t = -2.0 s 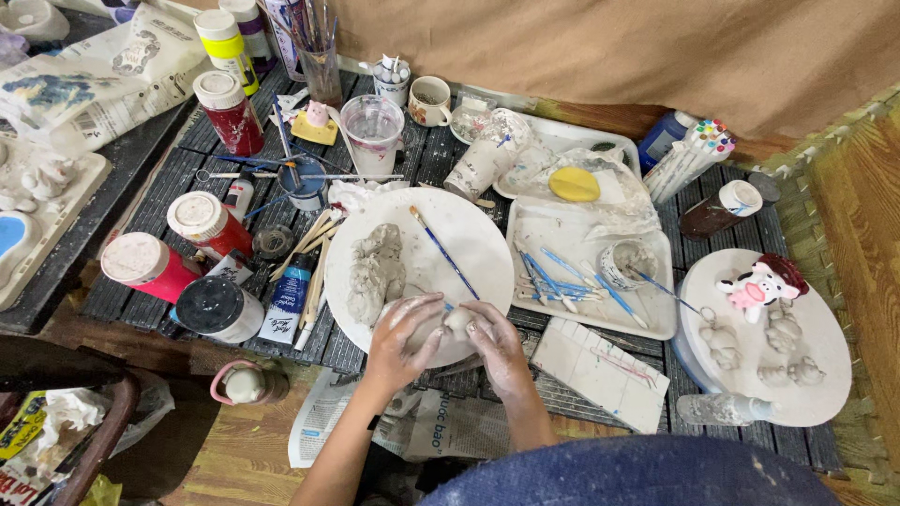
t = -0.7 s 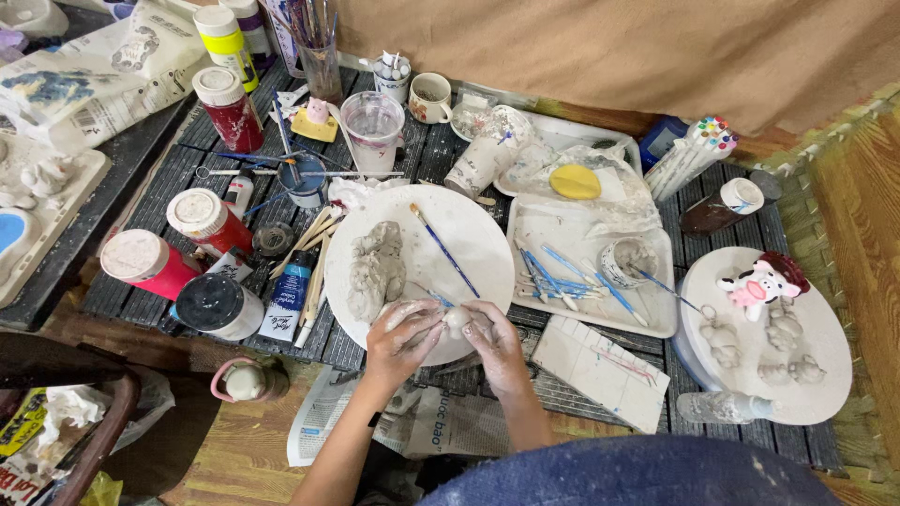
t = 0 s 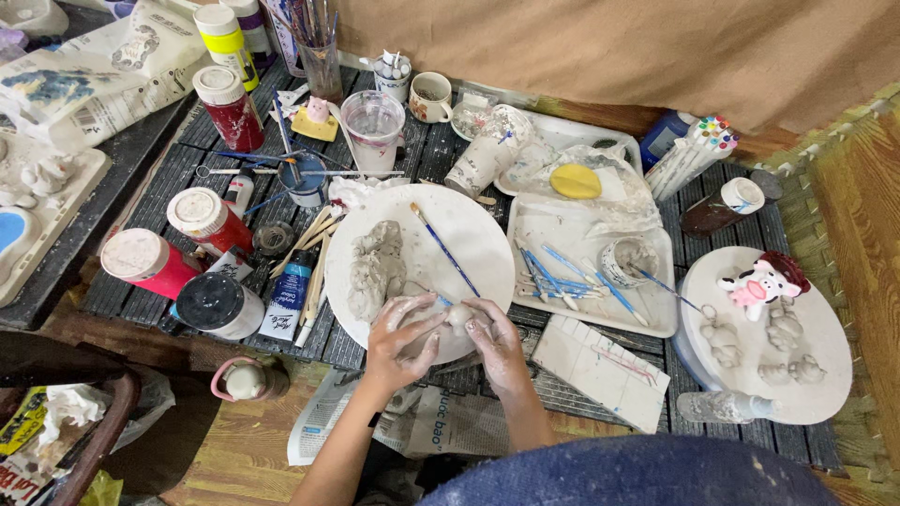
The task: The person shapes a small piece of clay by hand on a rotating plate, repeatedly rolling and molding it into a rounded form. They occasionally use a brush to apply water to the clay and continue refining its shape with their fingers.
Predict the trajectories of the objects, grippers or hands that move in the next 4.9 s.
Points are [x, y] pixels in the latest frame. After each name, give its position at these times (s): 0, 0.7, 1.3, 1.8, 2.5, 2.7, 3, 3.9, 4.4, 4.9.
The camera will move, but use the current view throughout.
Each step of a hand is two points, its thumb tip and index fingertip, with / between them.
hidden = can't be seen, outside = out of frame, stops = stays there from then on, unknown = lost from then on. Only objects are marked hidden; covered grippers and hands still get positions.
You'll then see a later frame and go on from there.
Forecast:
small rounded clay piece: [460, 318] [460, 314] [443, 324] [434, 322] [438, 325] [439, 323] [442, 327] [448, 321] [451, 317] [447, 326]
left hand: [433, 339]/[441, 313] [434, 336]/[431, 314] [452, 345]/[431, 296] [445, 340]/[433, 298] [448, 350]/[442, 303] [450, 346]/[440, 300] [452, 347]/[441, 298] [443, 348]/[441, 315] [439, 350]/[434, 318] [454, 349]/[439, 296]

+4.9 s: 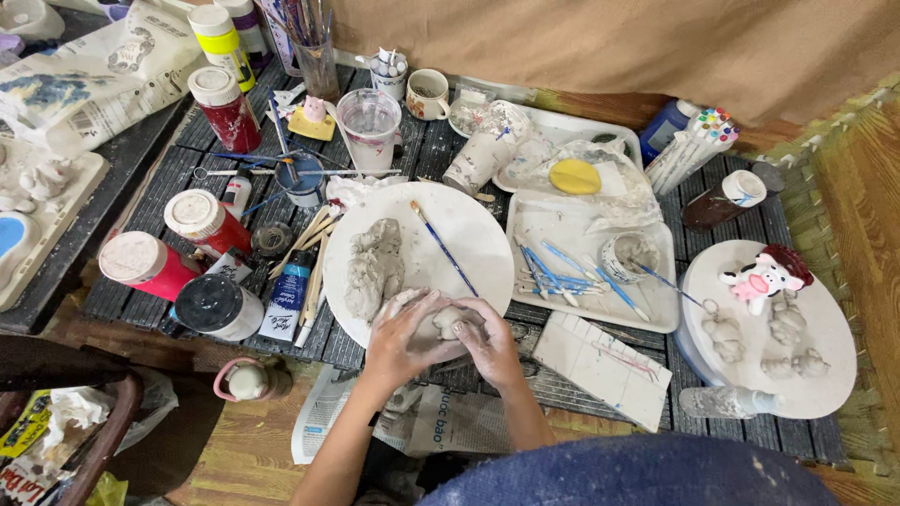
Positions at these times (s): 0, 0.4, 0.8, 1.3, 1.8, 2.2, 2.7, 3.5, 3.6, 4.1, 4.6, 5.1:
small rounded clay piece: [447, 322] [437, 316] [430, 312] [430, 310] [428, 311] [433, 315] [427, 316] [405, 327] [414, 318] [429, 315] stops
left hand: [455, 344]/[439, 292] [447, 335]/[428, 287] [443, 328]/[416, 287] [433, 327]/[420, 292] [441, 326]/[417, 291] [445, 334]/[421, 288] [443, 336]/[421, 289] [430, 328]/[408, 296] [431, 333]/[411, 297] [441, 334]/[425, 293] [441, 331]/[432, 292] [444, 333]/[435, 293]
right hand: [454, 325]/[454, 301] [461, 323]/[454, 301] [450, 332]/[451, 313] [432, 341]/[434, 321] [446, 327]/[455, 303] [448, 317]/[449, 288] [435, 290]/[438, 260] [390, 292]/[381, 246] [436, 279]/[440, 251] [431, 327]/[432, 296] [445, 321]/[441, 292] [444, 325]/[446, 296]

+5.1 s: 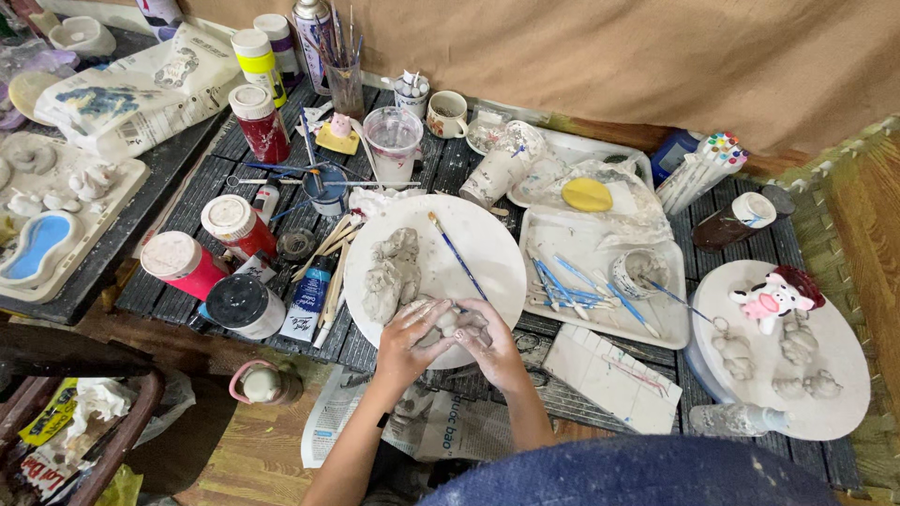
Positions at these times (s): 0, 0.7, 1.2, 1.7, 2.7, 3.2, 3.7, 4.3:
small rounded clay piece: [447, 323] [448, 326] [446, 324] [442, 326] [445, 326] [437, 321] [428, 321] [418, 318]
left hand: [456, 341]/[449, 301] [451, 340]/[448, 307] [451, 337]/[444, 304] [454, 339]/[435, 296] [452, 339]/[445, 307] [454, 336]/[426, 291] [449, 339]/[413, 290] [442, 330]/[402, 291]
right hand: [456, 334]/[459, 306] [444, 340]/[451, 306] [448, 340]/[451, 308] [450, 338]/[450, 306] [454, 335]/[458, 308] [462, 325]/[455, 308] [467, 312]/[456, 305] [395, 244]/[391, 236]

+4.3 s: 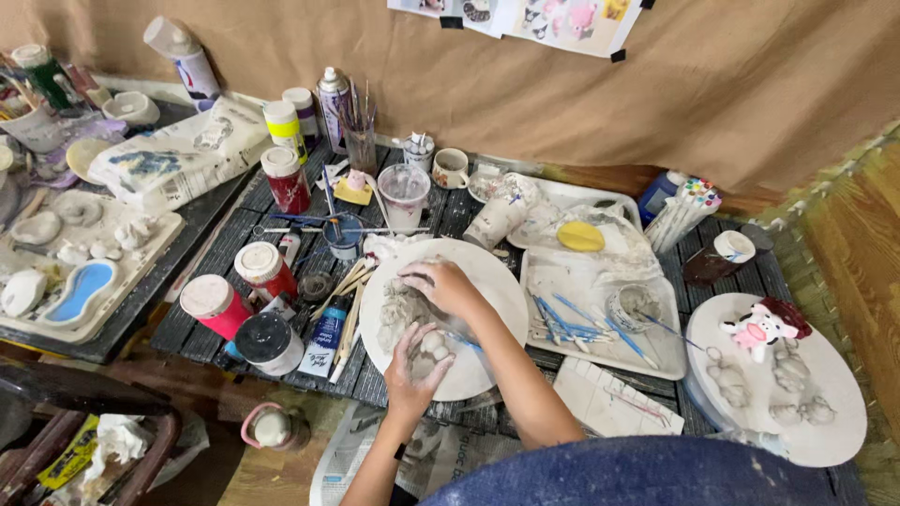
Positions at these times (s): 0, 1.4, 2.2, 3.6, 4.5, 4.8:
dark blue paintbrush: [463, 294] [463, 294] [463, 294] [502, 308] [504, 317] [504, 317]
right hand: [407, 281]/[404, 275] [424, 281]/[410, 270] [507, 292]/[487, 250] [533, 345]/[537, 327] [536, 209]/[551, 191] [520, 192]/[529, 183]

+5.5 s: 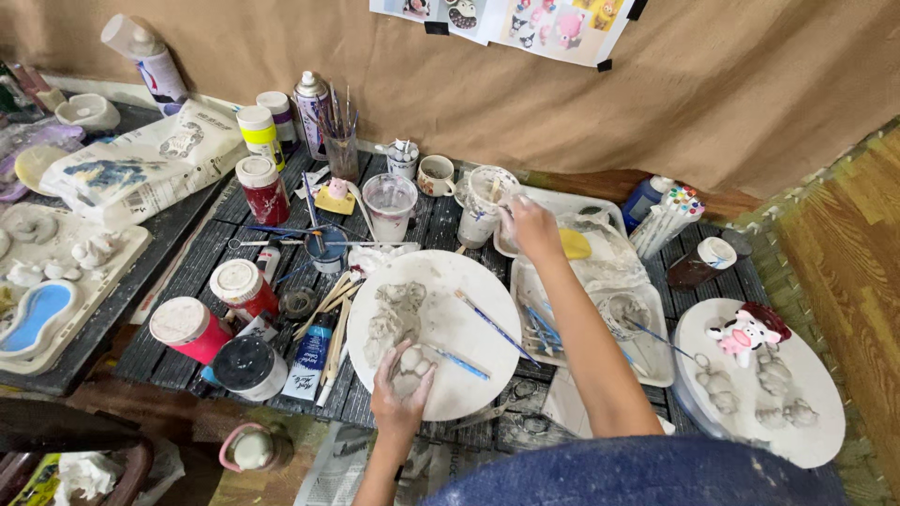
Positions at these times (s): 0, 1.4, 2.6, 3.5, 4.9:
small rounded clay piece: [411, 365] [410, 362] [409, 363] [404, 365] [458, 336]
left hand: [432, 366]/[392, 347] [432, 366]/[390, 341] [429, 369]/[389, 345] [427, 369]/[382, 351] [469, 350]/[457, 318]
right hand: [502, 210]/[506, 207] [515, 213]/[511, 203] [515, 188]/[519, 187] [487, 323]/[478, 309] [470, 347]/[474, 327]

